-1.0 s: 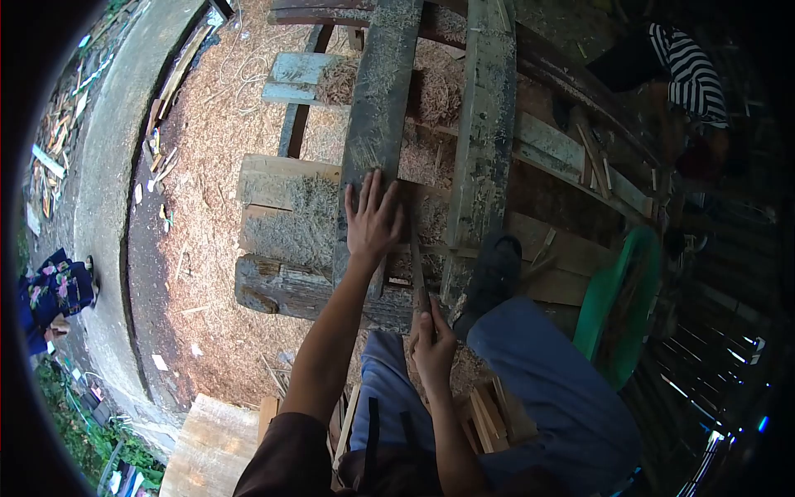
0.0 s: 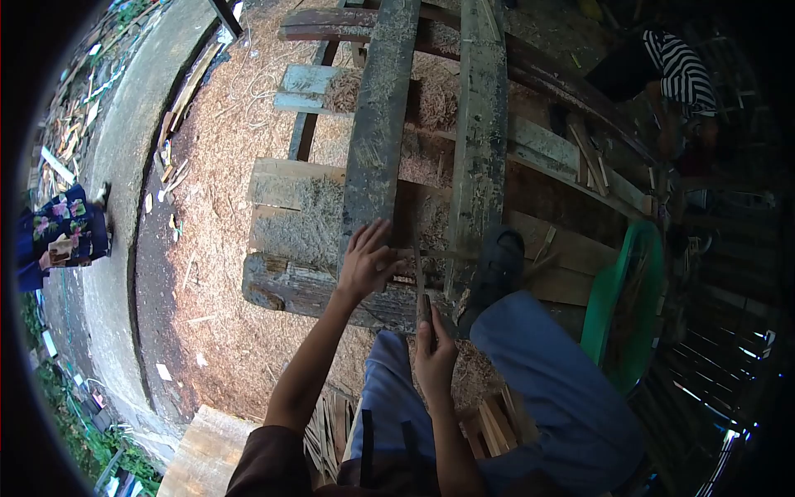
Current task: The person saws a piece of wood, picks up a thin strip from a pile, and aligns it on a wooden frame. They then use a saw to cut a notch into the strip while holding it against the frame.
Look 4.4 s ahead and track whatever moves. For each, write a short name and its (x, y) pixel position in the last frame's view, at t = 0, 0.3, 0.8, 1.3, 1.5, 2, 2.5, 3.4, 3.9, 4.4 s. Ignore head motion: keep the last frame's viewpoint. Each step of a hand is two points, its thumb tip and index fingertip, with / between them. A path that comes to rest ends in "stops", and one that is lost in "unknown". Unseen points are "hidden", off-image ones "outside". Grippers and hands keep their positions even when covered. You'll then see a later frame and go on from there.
hand saw with wooden handle: (421, 288) (421, 286) (425, 293) (424, 288) (424, 292) (425, 294) (419, 256) (417, 271) (419, 254) (417, 263)
left hand: (393, 258)/(390, 253) (398, 205)/(385, 178) (399, 206)/(387, 177) unknown
right hand: (422, 322)/(434, 303) (422, 322)/(429, 308) (430, 332)/(435, 317) (429, 325)/(436, 308) (430, 334)/(439, 316) (435, 338)/(441, 321) (419, 306)/(424, 295) (422, 311)/(426, 301) (422, 296)/(427, 284) (421, 305)/(424, 295)

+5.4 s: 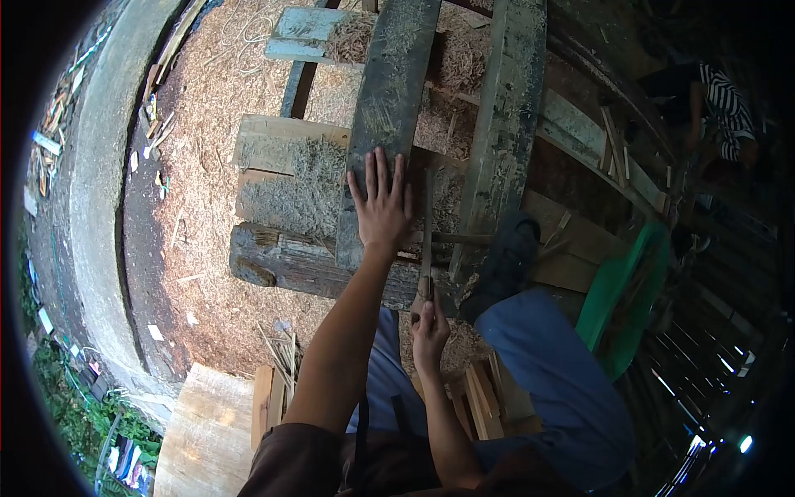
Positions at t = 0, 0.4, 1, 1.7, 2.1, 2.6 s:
hand saw with wooden handle: (427, 251) (427, 258) (427, 253) (428, 271) (431, 273) (430, 261)
right hand: (429, 301)/(432, 285) (432, 309)/(436, 291) (430, 305)/(429, 291) (433, 312)/(441, 296) (437, 315)/(439, 301) (437, 310)/(441, 294)

